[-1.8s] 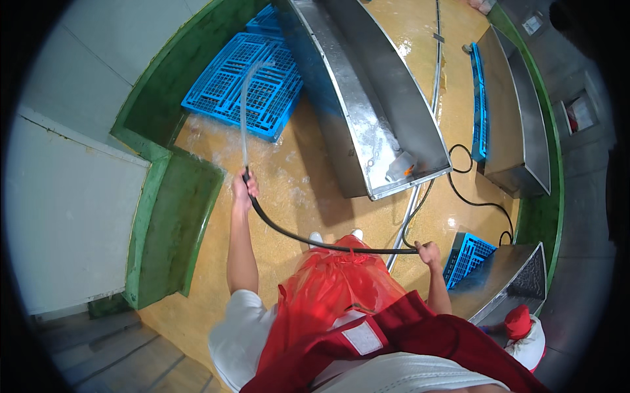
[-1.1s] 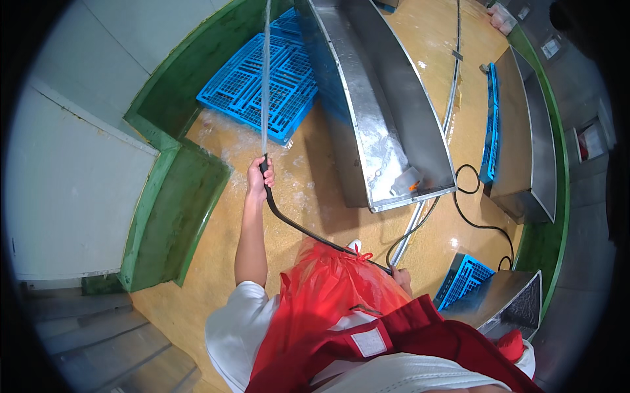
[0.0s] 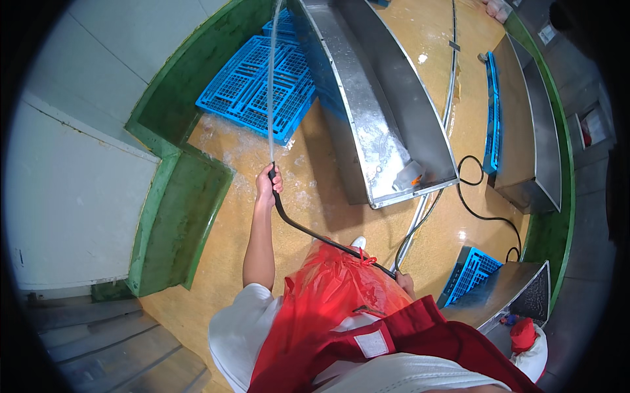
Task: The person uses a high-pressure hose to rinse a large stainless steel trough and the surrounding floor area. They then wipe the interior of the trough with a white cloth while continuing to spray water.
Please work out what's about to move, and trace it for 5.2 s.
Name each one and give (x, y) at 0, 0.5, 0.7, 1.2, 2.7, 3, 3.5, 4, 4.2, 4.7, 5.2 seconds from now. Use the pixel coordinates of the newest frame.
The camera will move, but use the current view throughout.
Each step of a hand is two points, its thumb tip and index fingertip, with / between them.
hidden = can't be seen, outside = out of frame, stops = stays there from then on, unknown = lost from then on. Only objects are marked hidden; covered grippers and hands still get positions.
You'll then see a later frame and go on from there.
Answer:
left hand: (270, 164)/(276, 170) (277, 166)/(282, 172) (280, 172)/(284, 179) (276, 164)/(281, 170) (279, 173)/(283, 180) (278, 170)/(281, 177) (273, 164)/(277, 170) (260, 149)/(266, 155) (258, 147)/(265, 153) (276, 166)/(280, 173) (265, 155)/(271, 161)

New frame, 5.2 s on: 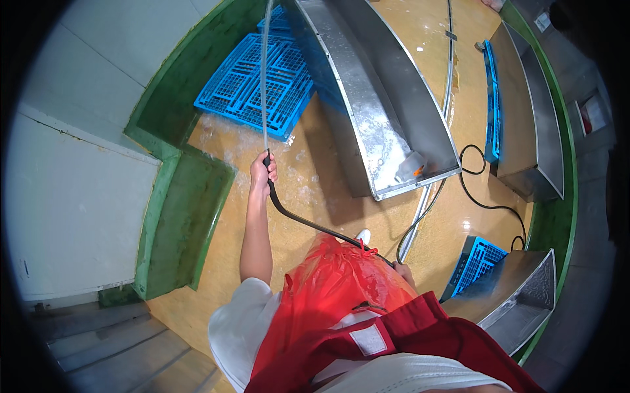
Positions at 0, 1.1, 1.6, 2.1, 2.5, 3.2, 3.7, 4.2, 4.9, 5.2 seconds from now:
black rubber water hose: (319, 228) (323, 238) (327, 245) (335, 247) (324, 245) (334, 247) (323, 246) (323, 247) (325, 242) (323, 241)
left hand: (265, 152)/(271, 158) (284, 170)/(288, 176) (308, 205)/(308, 212) (318, 231)/(313, 236) (301, 203)/(300, 210) (317, 230)/(312, 239) (306, 206)/(304, 214) (308, 206)/(307, 215) (302, 187)/(304, 194) (295, 177)/(298, 184)

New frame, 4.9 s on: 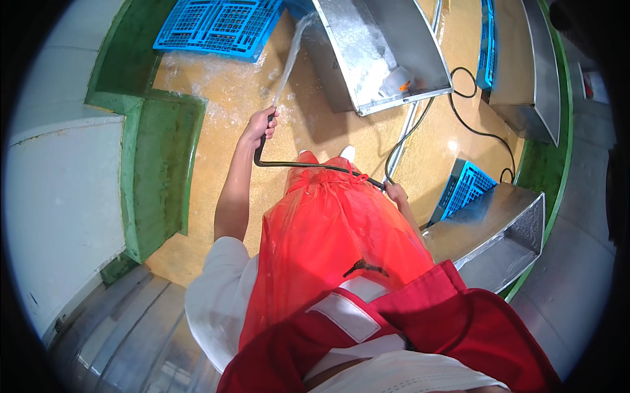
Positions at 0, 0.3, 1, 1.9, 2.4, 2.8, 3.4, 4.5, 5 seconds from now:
black rubber water hose: (305, 165) (304, 164) (304, 153) (315, 165) (320, 166) (303, 157) (303, 152) (298, 162) (290, 152)
left hand: (272, 107)/(275, 115) (263, 97)/(268, 104) (251, 74)/(257, 80) (303, 118)/(301, 126) (307, 132)/(303, 141) (260, 87)/(265, 92) (250, 76)/(255, 80) (234, 84)/(241, 90) (211, 74)/(219, 78)

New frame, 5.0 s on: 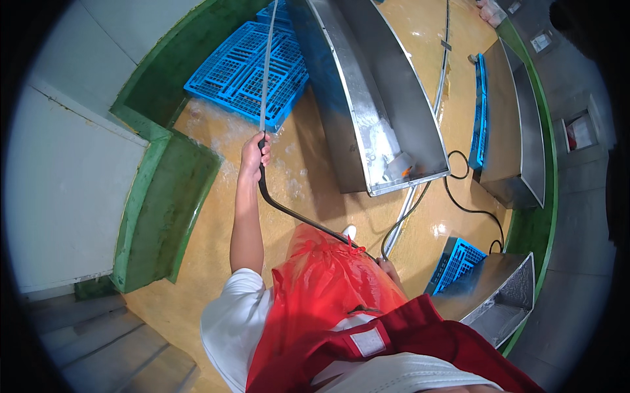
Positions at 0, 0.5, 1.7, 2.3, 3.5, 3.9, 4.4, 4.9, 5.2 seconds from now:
black rubber water hose: (307, 221) (314, 256) (352, 284) (360, 287) (359, 293) (354, 289) (351, 290) stops
left hand: (259, 135)/(265, 141) (307, 213)/(305, 218) (338, 243)/(335, 249) (368, 246)/(366, 250) (367, 260)/(364, 264) (328, 258)/(328, 263) (328, 262)/(328, 268) (326, 261)/(326, 267) (342, 261)/(341, 267)
right hand: (375, 259)/(377, 266) (373, 276)/(377, 285) (391, 309)/(390, 314) (391, 311)/(390, 316) (388, 313)/(389, 316) stops

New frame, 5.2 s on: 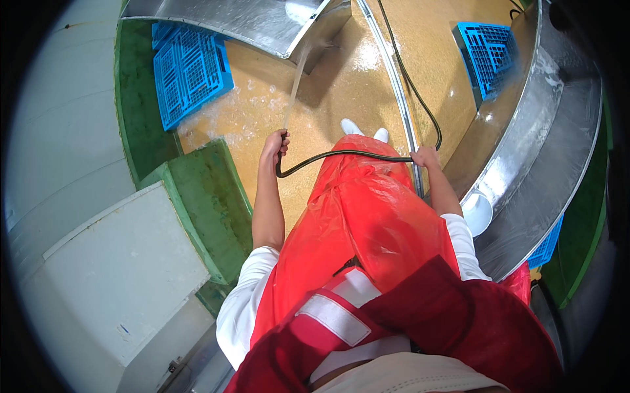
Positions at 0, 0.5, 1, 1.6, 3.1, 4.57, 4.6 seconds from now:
black rubber water hose: (333, 152) (337, 148) (332, 148) (329, 149) (336, 50) (330, 19) (330, 20)
left hand: (284, 130)/(288, 136) (294, 115)/(298, 120) (284, 116)/(289, 122) (275, 121)/(281, 127) (248, 25)/(256, 25) (241, 22)/(243, 26) (242, 22)/(243, 27)
right hand: (411, 152)/(421, 156) (411, 151)/(421, 154) (411, 151)/(421, 153) (411, 149)/(421, 153) (455, 18)/(461, 35) outside outside

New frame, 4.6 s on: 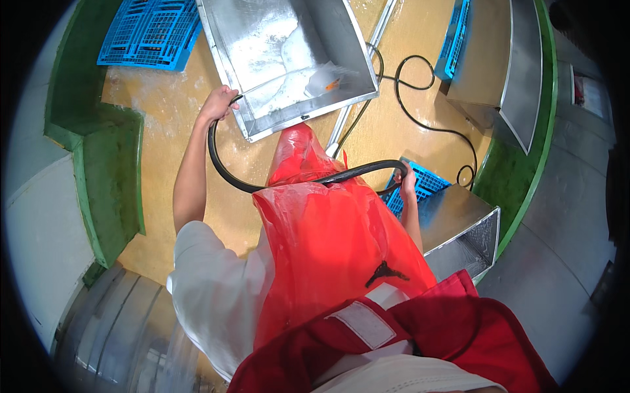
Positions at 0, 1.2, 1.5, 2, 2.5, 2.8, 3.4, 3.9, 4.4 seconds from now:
black rubber water hose: (315, 183) (305, 163) (304, 162) (294, 165) (281, 164) (282, 163) (296, 165) (275, 164) (278, 158)
left hand: (238, 93)/(235, 99) (207, 87)/(203, 91) (217, 101)/(211, 103) (204, 86)/(197, 90) (184, 83)/(180, 88) (183, 84)/(179, 89) (234, 108)/(225, 110) (190, 77)/(185, 84) (182, 78)/(178, 85)
right hand: (405, 162)/(400, 170) (375, 163)/(369, 168) (374, 158)/(367, 163) (371, 156)/(364, 162) (373, 155)/(368, 160) (372, 154)/(367, 159) (370, 160)/(363, 164) (372, 157)/(365, 163) (374, 156)/(368, 163)

